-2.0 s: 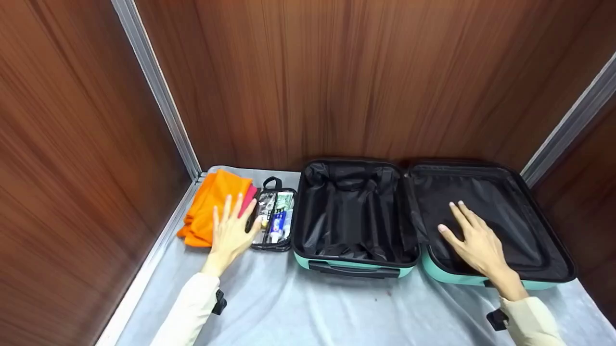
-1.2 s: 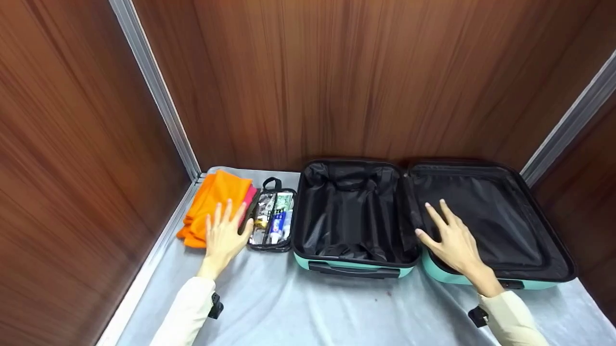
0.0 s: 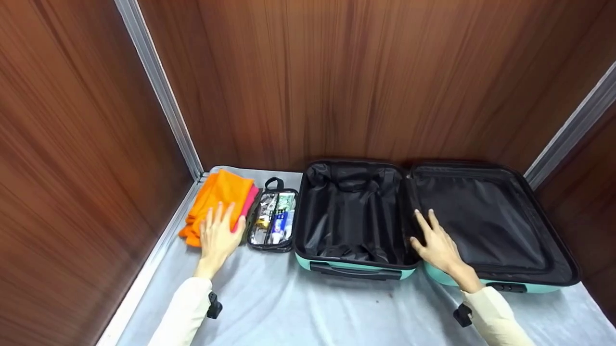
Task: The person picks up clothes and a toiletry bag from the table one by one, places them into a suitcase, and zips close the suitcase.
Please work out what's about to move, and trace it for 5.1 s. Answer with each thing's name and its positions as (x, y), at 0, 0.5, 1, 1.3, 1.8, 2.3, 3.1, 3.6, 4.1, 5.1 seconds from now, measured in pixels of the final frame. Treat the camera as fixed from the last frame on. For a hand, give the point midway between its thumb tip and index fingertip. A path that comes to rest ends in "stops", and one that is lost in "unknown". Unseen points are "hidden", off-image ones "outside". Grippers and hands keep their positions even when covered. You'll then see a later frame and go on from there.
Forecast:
left hand: (243, 207) (239, 207) (230, 210) (224, 210) (215, 222) (209, 229) (203, 236) (204, 227) (210, 222) (209, 223)

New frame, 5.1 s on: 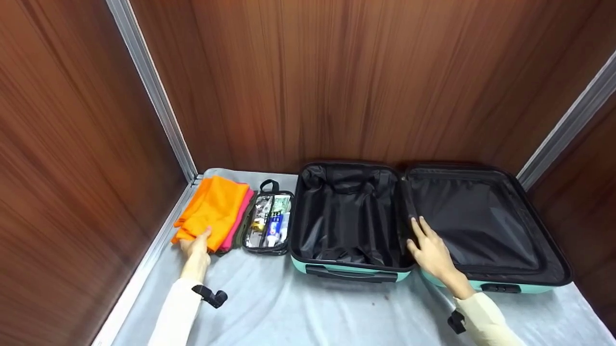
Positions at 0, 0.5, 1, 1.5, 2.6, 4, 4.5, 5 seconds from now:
orange folded garment: (211, 211) (211, 214) (212, 213) (211, 211) (215, 201) (228, 184) (234, 180) (245, 177)
left hand: (203, 226) (206, 226) (209, 223) (205, 219) (209, 203) (226, 183) (233, 177) (243, 173)

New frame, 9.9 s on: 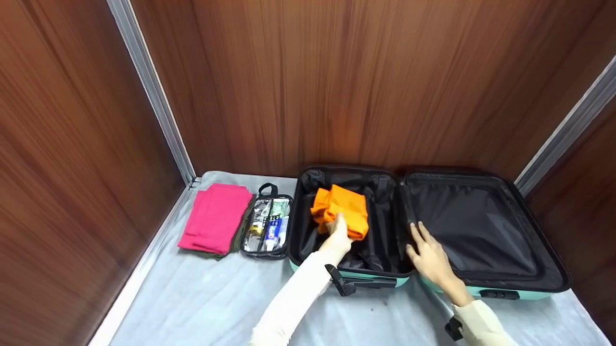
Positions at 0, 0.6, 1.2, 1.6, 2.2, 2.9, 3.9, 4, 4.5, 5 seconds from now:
orange folded garment: (341, 211) (339, 221) (338, 223) stops
left hand: (342, 213) (334, 220) (331, 233) (331, 234) (325, 226) (324, 219) (320, 207) (318, 205) (307, 199) (297, 200)

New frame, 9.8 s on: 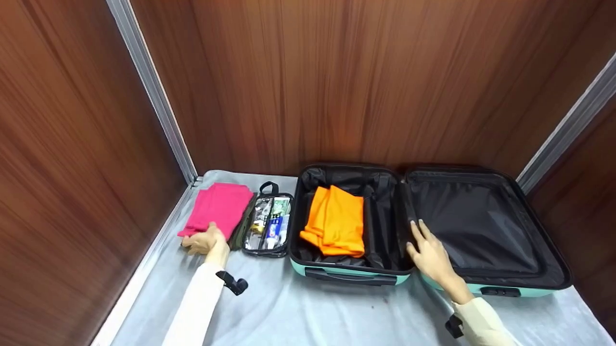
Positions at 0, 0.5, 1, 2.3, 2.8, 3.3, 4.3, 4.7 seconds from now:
pink folded garment: (218, 212) (218, 212) (219, 211) (221, 209) (223, 206) (223, 203) (231, 192) (234, 189)
left hand: (206, 228) (214, 223) (209, 224) (216, 217) (214, 210) (214, 204) (221, 194) (223, 191)

